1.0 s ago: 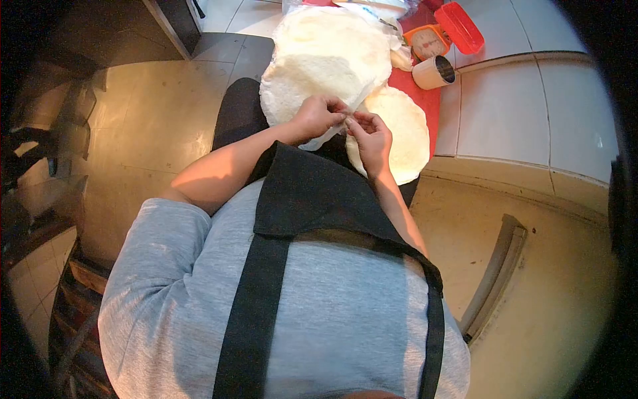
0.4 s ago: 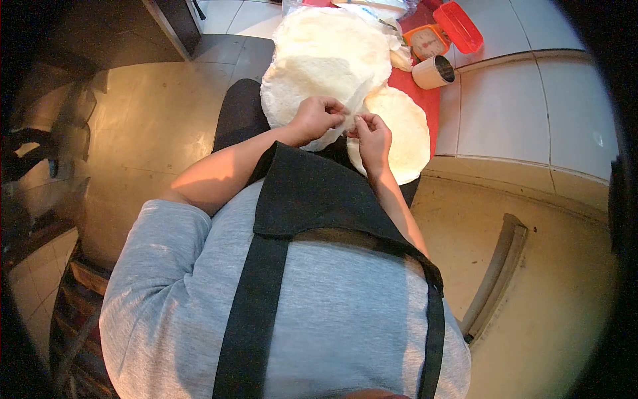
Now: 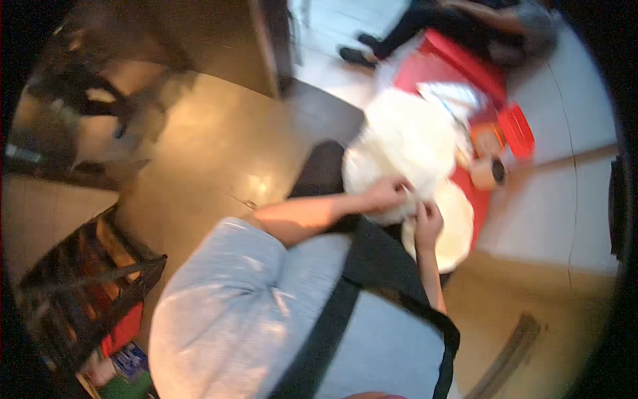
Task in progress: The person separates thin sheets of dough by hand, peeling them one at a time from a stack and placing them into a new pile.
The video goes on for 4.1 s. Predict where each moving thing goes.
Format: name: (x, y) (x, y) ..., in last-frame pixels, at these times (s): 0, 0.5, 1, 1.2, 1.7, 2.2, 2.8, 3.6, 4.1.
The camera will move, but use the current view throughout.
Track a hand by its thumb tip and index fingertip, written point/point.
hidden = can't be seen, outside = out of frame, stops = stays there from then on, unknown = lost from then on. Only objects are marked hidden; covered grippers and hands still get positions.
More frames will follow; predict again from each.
thin translucent dough sheet: (387, 174) (390, 179) (385, 186) (389, 186) (399, 199) (405, 207) (405, 202) (407, 204) (411, 208)
left hand: (406, 199)/(409, 191) (402, 202)/(408, 200) (406, 177)/(403, 175) (406, 196)/(416, 194) (412, 173)/(418, 167) (415, 185)/(416, 173) (410, 180)/(407, 171) (415, 192)/(420, 182) (405, 185)/(421, 177)
right hand: (419, 202)/(416, 206) (419, 198)/(417, 194) (423, 198)/(421, 195) (423, 197)/(423, 192) (438, 194)/(436, 192) (432, 192)/(428, 188) (428, 193)/(425, 191) (431, 202)/(430, 195) (446, 199)/(445, 195)

